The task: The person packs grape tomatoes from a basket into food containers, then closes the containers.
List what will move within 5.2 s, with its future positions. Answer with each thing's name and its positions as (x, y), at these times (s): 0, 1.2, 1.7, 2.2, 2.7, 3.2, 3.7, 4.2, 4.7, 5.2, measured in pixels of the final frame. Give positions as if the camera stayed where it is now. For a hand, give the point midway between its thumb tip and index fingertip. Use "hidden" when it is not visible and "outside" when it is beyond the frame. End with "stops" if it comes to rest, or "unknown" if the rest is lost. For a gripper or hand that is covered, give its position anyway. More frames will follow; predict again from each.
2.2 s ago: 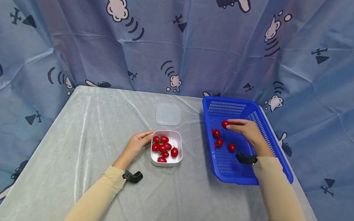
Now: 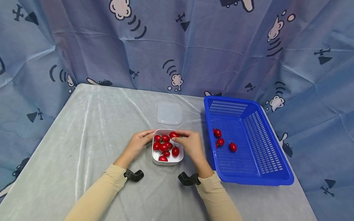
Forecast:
red grape tomato: (217, 133) (217, 133) (217, 133) (217, 133) (217, 133) (217, 133) (217, 133) (220, 133) (222, 122) (209, 118)
right hand: (180, 135) (182, 134) (213, 117) (228, 116) (229, 119) (226, 123) (224, 127) (225, 129) (227, 119) (213, 115)

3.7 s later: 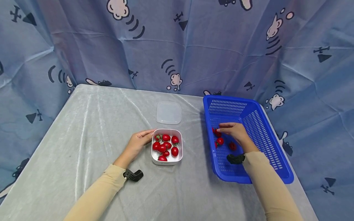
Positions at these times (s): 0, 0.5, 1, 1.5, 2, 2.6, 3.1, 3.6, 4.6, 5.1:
red grape tomato: (217, 133) (219, 132) (221, 122) (207, 117) (190, 121) (177, 126) (170, 131) (164, 137) (160, 142) (160, 142)
right hand: (224, 126) (224, 129) (226, 118) (212, 114) (196, 119) (182, 124) (176, 129) (169, 136) (177, 131) (200, 121)

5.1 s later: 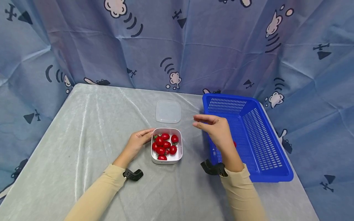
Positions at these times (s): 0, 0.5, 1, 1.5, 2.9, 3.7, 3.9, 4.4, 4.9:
red grape tomato: (213, 129) (213, 129) (213, 129) (213, 129) (214, 127) (209, 116) (199, 119) (180, 129) (171, 140)
right hand: (199, 119) (216, 115) (223, 115) (221, 118) (218, 124) (215, 112) (207, 115) (186, 125) (177, 138)

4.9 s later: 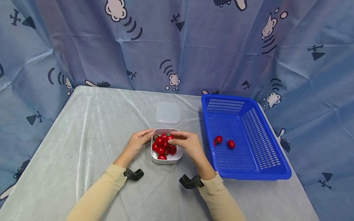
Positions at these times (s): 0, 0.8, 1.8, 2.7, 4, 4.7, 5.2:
red grape tomato: (170, 139) (168, 145) (170, 148) stops
red grape tomato: (231, 144) (231, 144) (231, 144) (231, 144) (231, 143) (213, 121) (189, 120)
right hand: (176, 138) (172, 143) (189, 135) (234, 127) (235, 140) (219, 119) (196, 118)

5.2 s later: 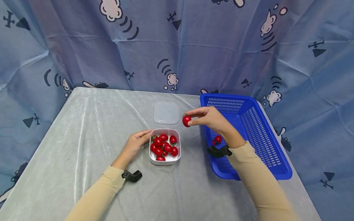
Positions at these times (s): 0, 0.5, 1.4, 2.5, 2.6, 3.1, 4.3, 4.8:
red grape tomato: (187, 120) (171, 128) (168, 139) stops
right hand: (193, 119) (177, 126) (173, 138) (196, 122) (201, 121) (221, 120) (223, 135) (223, 138)

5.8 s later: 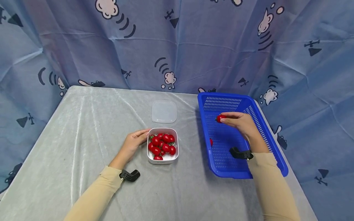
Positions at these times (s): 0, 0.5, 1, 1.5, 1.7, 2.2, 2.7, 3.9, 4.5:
red grape tomato: (220, 118) (206, 117) (189, 118) (176, 118) (172, 120) (166, 129) (159, 139) stops
right hand: (227, 116) (212, 114) (196, 116) (182, 116) (180, 117) (171, 127) (164, 138) (172, 138) (203, 122)

